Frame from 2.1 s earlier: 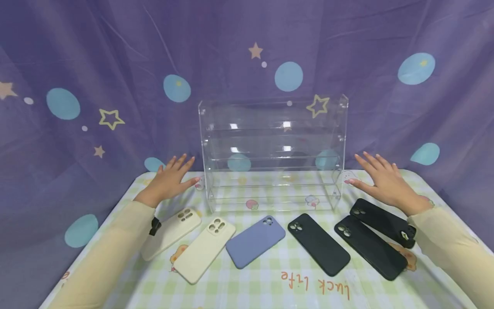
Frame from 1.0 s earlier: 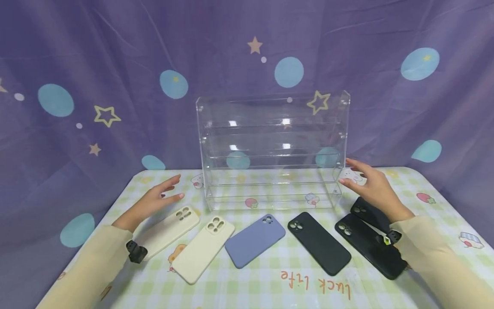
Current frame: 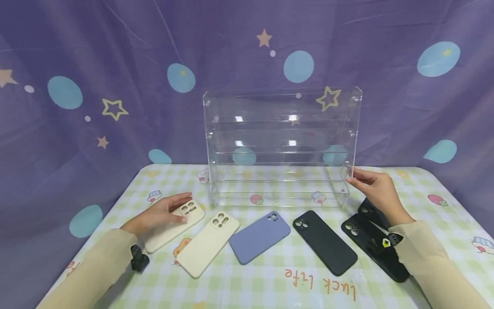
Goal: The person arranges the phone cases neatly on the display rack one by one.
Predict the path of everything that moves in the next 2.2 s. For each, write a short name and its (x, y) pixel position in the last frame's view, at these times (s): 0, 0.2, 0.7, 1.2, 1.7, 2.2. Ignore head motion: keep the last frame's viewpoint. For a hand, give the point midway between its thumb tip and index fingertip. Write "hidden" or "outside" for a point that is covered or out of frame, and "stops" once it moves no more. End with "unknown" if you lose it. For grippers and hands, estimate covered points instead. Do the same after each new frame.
cream phone case: (174, 227) (175, 227) (175, 227) (172, 224) (169, 217) (174, 169)
left hand: (184, 206) (185, 208) (186, 208) (185, 201) (179, 191) (167, 137)

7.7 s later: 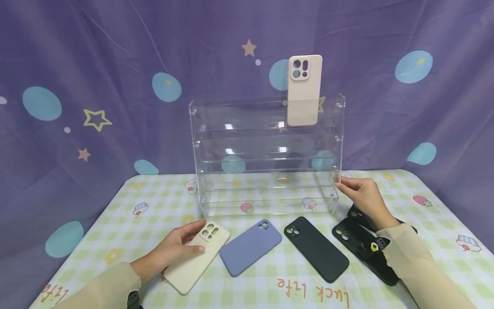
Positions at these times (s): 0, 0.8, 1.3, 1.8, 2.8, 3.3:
cream phone case: (197, 258) (196, 258) (196, 259) (195, 247) (212, 110) (202, 64)
left hand: (200, 233) (205, 231) (201, 223) (198, 209) (183, 85) (166, 51)

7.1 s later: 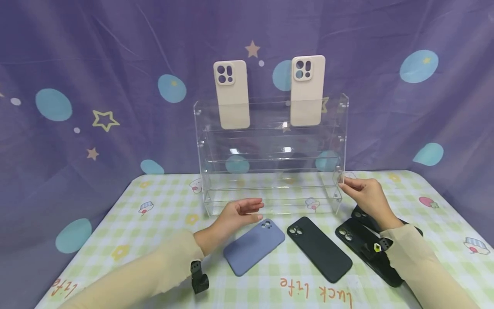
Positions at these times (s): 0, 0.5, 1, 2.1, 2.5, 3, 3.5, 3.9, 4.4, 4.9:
lavender-blue phone case: (254, 246) (254, 246) (254, 247) (249, 251) (248, 239) (240, 181) (224, 114) (219, 101) (227, 110) (231, 124)
left hand: (257, 208) (264, 222) (265, 229) (259, 219) (254, 207) (230, 149) (197, 83) (188, 79) (199, 86) (208, 99)

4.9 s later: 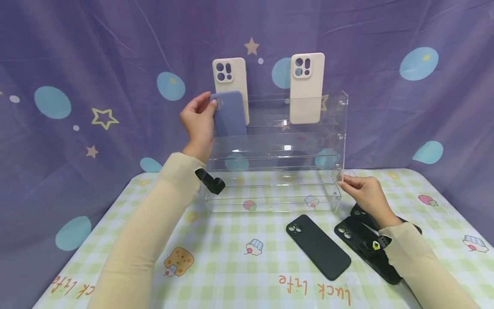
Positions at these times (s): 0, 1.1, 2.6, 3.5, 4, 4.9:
left hand: (207, 96) (211, 105) (203, 114) (193, 177) (197, 189) (200, 191)
right hand: (334, 180) (334, 179) (335, 179) (359, 185) (362, 205) (356, 206)

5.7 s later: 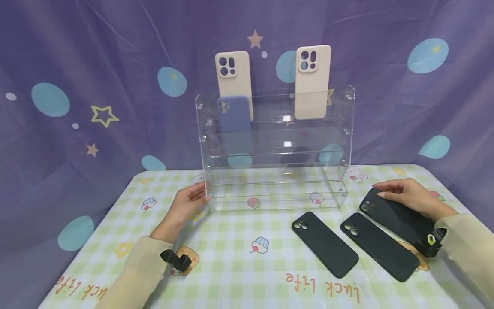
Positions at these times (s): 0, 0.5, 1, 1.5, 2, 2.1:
black phone case: (398, 219) (408, 205) (396, 170) (360, 132) (338, 96) (336, 92)
right hand: (371, 189) (378, 174) (373, 136) (353, 95) (343, 61) (343, 58)

